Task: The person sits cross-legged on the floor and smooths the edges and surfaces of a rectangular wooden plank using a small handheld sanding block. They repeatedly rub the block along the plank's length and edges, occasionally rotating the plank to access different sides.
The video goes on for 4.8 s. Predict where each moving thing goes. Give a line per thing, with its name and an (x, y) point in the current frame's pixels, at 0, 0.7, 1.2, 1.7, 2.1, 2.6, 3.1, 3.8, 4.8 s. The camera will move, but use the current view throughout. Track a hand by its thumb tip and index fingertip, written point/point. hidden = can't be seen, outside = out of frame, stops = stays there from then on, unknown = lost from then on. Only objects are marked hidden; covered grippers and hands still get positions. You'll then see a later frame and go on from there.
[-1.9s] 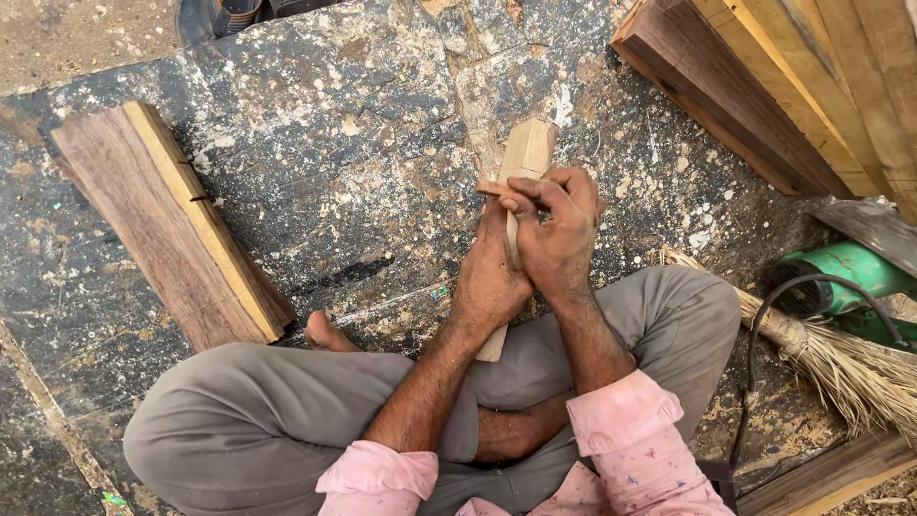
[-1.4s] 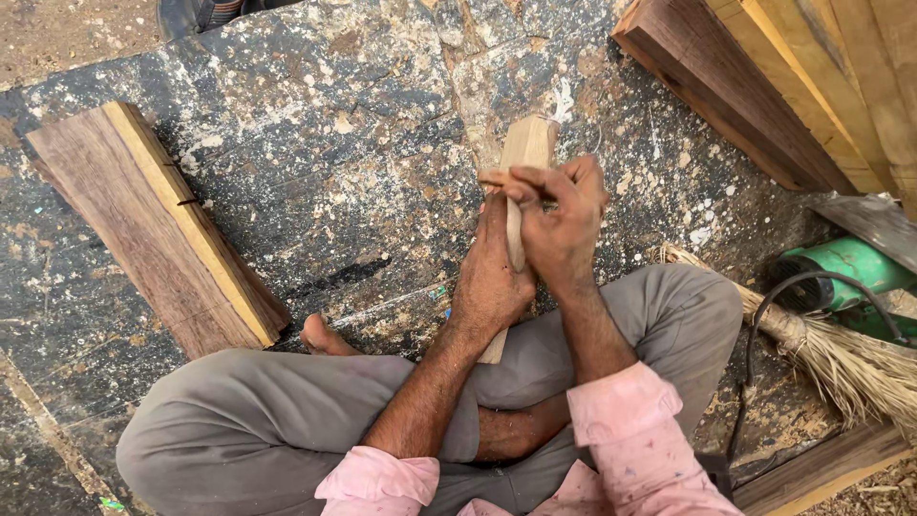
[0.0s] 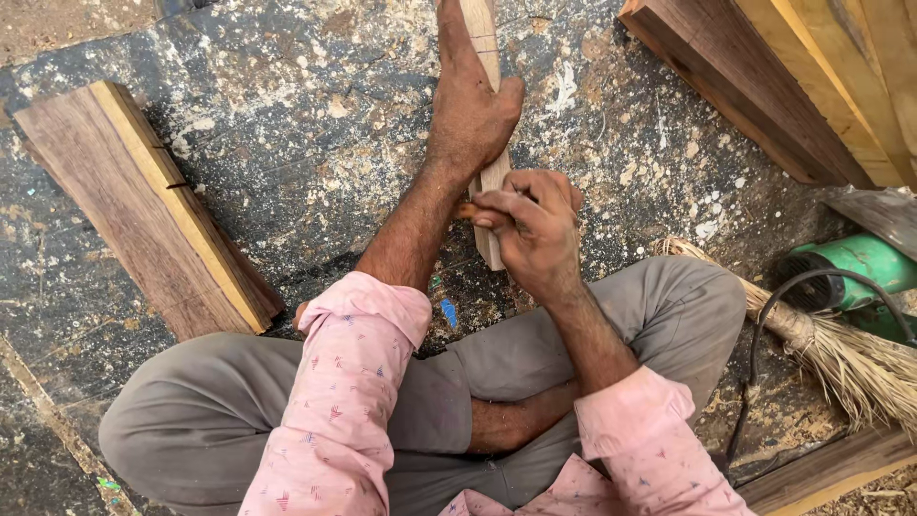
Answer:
brown wooden plank with pale marked edge: (489, 122) (481, 125) (498, 115) (529, 108) (523, 109) (519, 115) (522, 108) (733, 139) (733, 139)
brown wooden plank with yellow edge: (140, 218) (140, 218) (140, 218) (140, 218) (140, 218) (140, 218) (140, 218) (140, 218) (212, 234)
small brown sanding block: (477, 212) (468, 315) (518, 293) (579, 267) (520, 194) (525, 206) (658, 224) (759, 208) (724, 222)
left hand: (508, 79)/outside (505, 74)/outside (498, 60)/(429, 17) (540, 48)/(488, 0) (537, 16)/(526, 3) (537, 14)/(529, 24) outside (663, 134)/(611, 69) (272, 238)/(137, 231)
right hand: (482, 217)/(486, 201) (478, 327)/(473, 318) (453, 338)/(444, 318) (582, 276)/(584, 254) (530, 195)/(535, 176) (536, 207)/(536, 191) (654, 227)/(657, 218) (755, 226)/(764, 210) (736, 242)/(715, 232)

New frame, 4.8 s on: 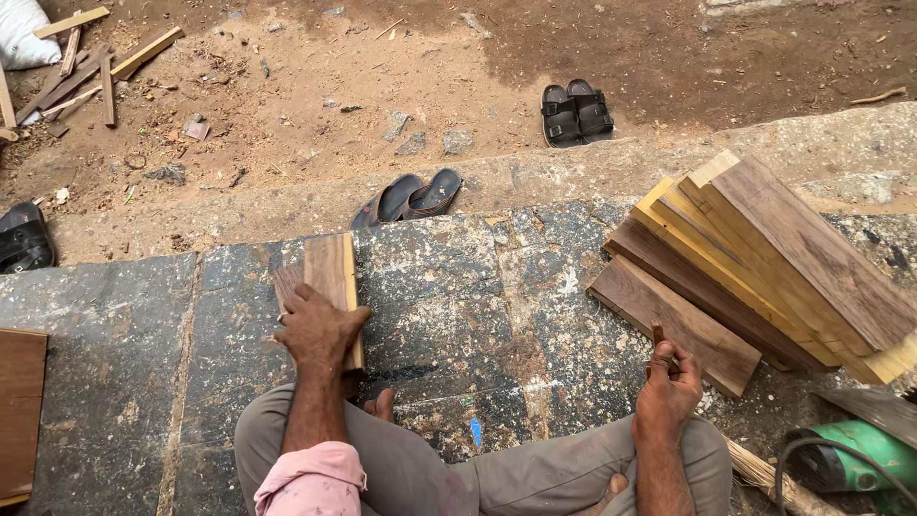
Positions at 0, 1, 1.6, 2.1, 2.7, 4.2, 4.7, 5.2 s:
brown wooden plank with yellow edge: (332, 301) (521, 326) (536, 336) (537, 318) (532, 312) (539, 268) (531, 264) (497, 304)
small brown sanding block: (658, 337) (606, 316) (573, 288) (526, 290) (539, 253) (507, 339) (514, 369) (588, 345)
left hand: (361, 313)/(297, 294) (526, 358)/(503, 325) (537, 372)/(529, 305) (534, 369)/(524, 306) (532, 367)/(523, 299) (535, 333)/(516, 294) (533, 327)/(506, 287) (510, 255)/(482, 210)
right hand: (664, 346)/(659, 351) (610, 326)/(611, 318) (576, 293)/(577, 286) (535, 288)/(544, 285) (546, 257)/(553, 256) (514, 335)/(520, 323) (527, 382)/(532, 367) (592, 352)/(599, 344)

